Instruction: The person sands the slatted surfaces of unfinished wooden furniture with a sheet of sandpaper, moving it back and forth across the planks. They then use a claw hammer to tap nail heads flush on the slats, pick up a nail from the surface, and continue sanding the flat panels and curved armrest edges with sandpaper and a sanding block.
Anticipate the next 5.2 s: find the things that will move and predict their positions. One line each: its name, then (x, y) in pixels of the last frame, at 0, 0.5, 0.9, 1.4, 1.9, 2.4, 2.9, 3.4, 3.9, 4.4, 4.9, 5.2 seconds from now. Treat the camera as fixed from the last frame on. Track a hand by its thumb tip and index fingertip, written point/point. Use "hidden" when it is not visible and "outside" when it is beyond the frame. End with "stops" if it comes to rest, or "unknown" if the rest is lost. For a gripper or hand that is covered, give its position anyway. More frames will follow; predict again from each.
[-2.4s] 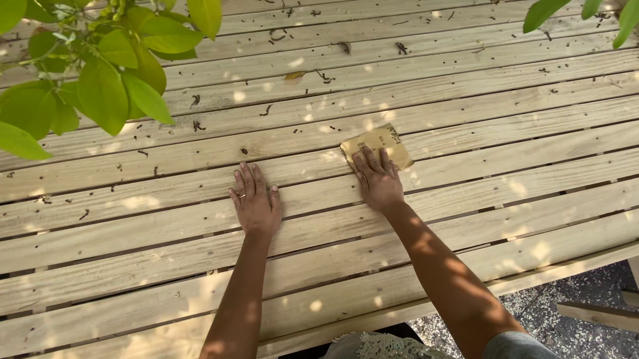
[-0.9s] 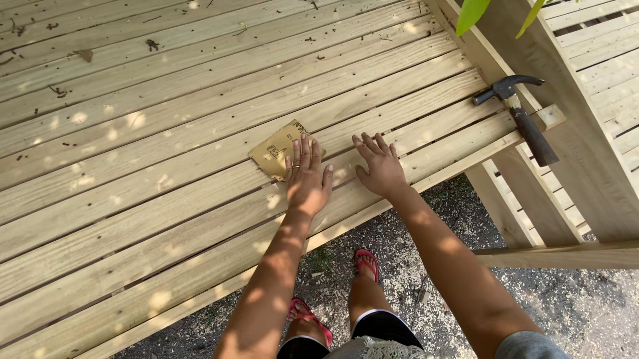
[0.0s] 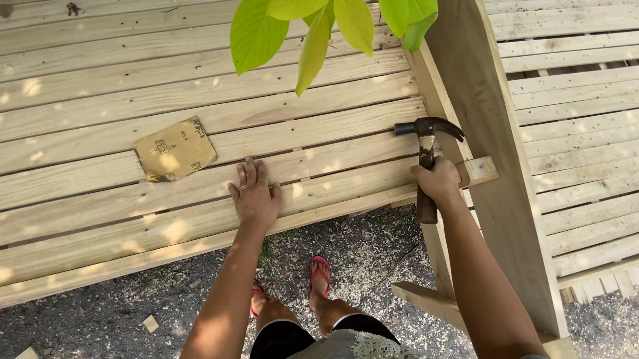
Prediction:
claw hammer: (426, 165) (334, 144) (347, 170) (331, 156) (320, 119) (312, 104) (314, 120) (304, 107) (308, 114) (290, 90) (289, 68) (296, 81)
left hand: (277, 185)/(258, 160) (270, 178)/(252, 153) (273, 174)/(258, 148) (268, 170)/(253, 145) (263, 172)/(244, 148) (266, 160)/(248, 137) (265, 135)/(251, 112) (266, 141)/(253, 117) (267, 133)/(254, 111) (256, 121)/(244, 97) (256, 122)/(244, 98) (267, 107)/(253, 85)
right hand: (412, 169)/(428, 168) (338, 156)/(354, 155) (352, 185)/(359, 167) (333, 167)/(345, 155) (328, 133)/(344, 125) (316, 115)/(335, 117) (322, 126)/(339, 130) (312, 114)/(331, 121) (314, 123)/(331, 132) (303, 97)/(319, 100) (305, 79)/(320, 88) (310, 93)/(319, 108)

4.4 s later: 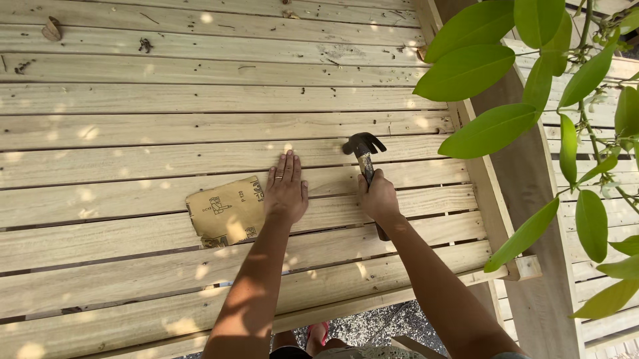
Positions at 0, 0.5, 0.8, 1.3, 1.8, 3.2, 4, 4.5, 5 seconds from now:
tan sandpaper sheet: (228, 211) (228, 211) (228, 211) (228, 211) (228, 211) (266, 179) (308, 160) stops
claw hammer: (369, 178) (384, 167) (377, 172) (359, 155) (390, 65) (278, 168) (236, 169) (242, 183) (244, 210)
left hand: (305, 182)/(295, 156) (305, 183)/(295, 157) (316, 168)/(305, 144) (317, 167)/(307, 142) (316, 167)/(307, 142) (260, 184)/(228, 169) (176, 224)/(154, 199) (177, 220)/(155, 196) (174, 217)/(154, 193)
right hand: (360, 170)/(373, 174) (371, 159)/(382, 167) (367, 167)/(371, 181) (351, 153)/(363, 157) (379, 71)/(384, 81) (263, 165)/(274, 177) (221, 175)/(242, 174) (226, 191)/(244, 188) (229, 215)/(246, 207)

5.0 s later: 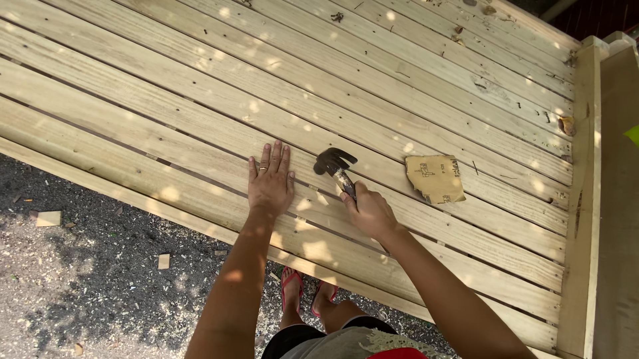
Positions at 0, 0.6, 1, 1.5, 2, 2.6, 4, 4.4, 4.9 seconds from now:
claw hammer: (351, 193) (361, 188) (347, 210) (334, 229) (331, 228) (358, 188) (372, 115) (368, 119) (360, 156)
left hand: (290, 171)/(286, 145) (277, 177)/(264, 150) (275, 177)/(265, 149) (267, 190)/(259, 161) (263, 185)/(252, 158) (289, 163)/(279, 137) (316, 142)/(312, 117) (315, 139)/(310, 115) (302, 144)/(287, 120)
right hand: (340, 191)/(353, 192) (352, 193)/(361, 194) (338, 215)/(347, 212) (331, 241)/(343, 230) (328, 240)/(339, 230) (351, 196)/(359, 193) (363, 116)/(371, 125) (362, 126)/(374, 128) (353, 163)/(365, 162)

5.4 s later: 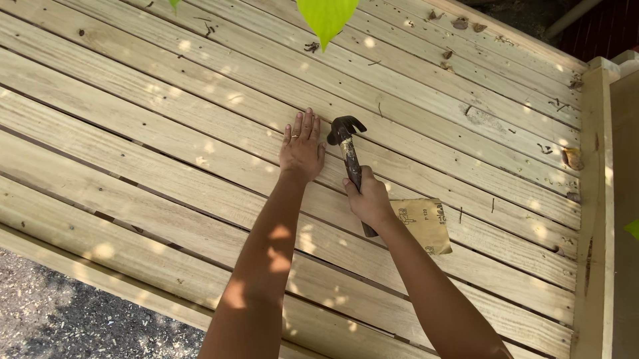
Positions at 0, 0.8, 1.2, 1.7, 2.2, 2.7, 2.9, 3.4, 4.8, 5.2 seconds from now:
claw hammer: (353, 170) (354, 131) (362, 119) (368, 117) (351, 132) (239, 136) (204, 105) (214, 128) (189, 183) (176, 179)
left hand: (323, 144)/(315, 116) (302, 137)/(293, 107) (302, 137)/(293, 108) (310, 130)/(301, 104) (285, 156)/(272, 130) (207, 140)/(194, 114) (162, 130)/(148, 104) (157, 139)/(148, 113) (134, 153)/(126, 126) (139, 163)/(131, 136)
right hand: (345, 180)/(355, 178) (343, 136)/(355, 142) (351, 128)/(360, 133) (354, 124)/(366, 129) (340, 134)/(347, 143) (228, 141)/(242, 149) (193, 112)/(211, 119) (202, 136)/(219, 143) (180, 191)/(200, 194) (159, 181)/(182, 170)

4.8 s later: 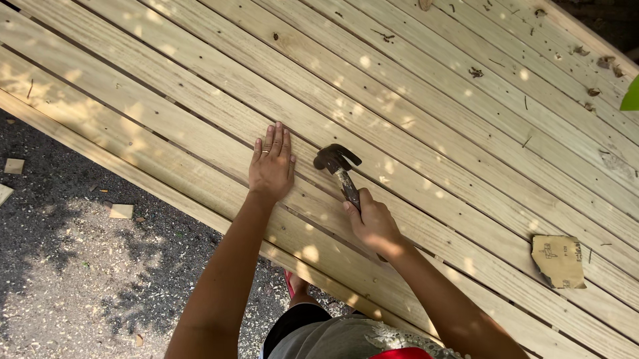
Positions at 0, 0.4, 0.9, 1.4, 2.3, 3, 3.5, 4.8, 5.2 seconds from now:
claw hammer: (351, 194) (363, 196) (358, 197) (339, 216) (320, 226) (243, 175) (204, 167) (219, 143) (230, 128)
left hand: (293, 156)/(285, 129) (296, 166)/(289, 139) (283, 185)/(275, 157) (260, 186)/(248, 158) (240, 177)/(228, 151) (155, 136)/(140, 107) (131, 132)/(131, 94) (161, 117)/(169, 93) (160, 118)/(170, 96)
right hand: (347, 202)/(358, 205) (352, 197)/(363, 187) (352, 210)/(361, 203) (334, 226)/(344, 222) (318, 238)/(331, 229) (236, 184)/(247, 190) (198, 175)/(216, 163) (210, 147)/(230, 136) (219, 140)/(235, 144)

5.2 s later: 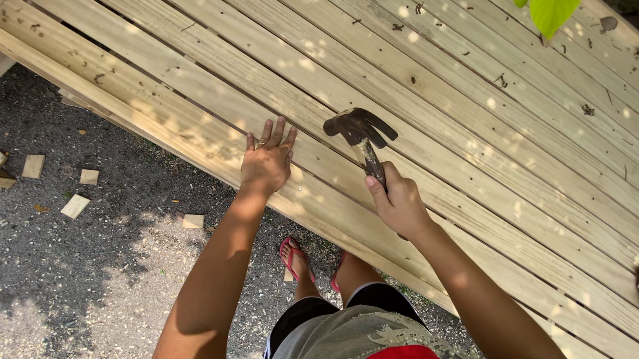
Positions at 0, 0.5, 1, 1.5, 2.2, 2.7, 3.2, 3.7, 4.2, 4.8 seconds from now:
claw hammer: (374, 169) (384, 165) (361, 168) (377, 137) (372, 143) (426, 102) (420, 114) (417, 69) (411, 84) (380, 110)
left hand: (289, 152)/(294, 129) (296, 143)/(295, 116) (308, 127)/(310, 102) (305, 128)/(309, 105) (311, 121)/(310, 96) (336, 107)/(339, 81) (337, 106)/(340, 81) (341, 101)/(342, 74) (342, 100)/(342, 73) (302, 86)/(295, 59)
right hand: (367, 182)/(375, 183) (379, 168)/(383, 182) (356, 173)/(368, 175) (372, 142)/(383, 142) (366, 151)/(375, 155) (412, 96)/(415, 89) (408, 101)/(409, 111) (407, 69)/(414, 75) (405, 72)/(412, 83) (370, 108)/(376, 126)

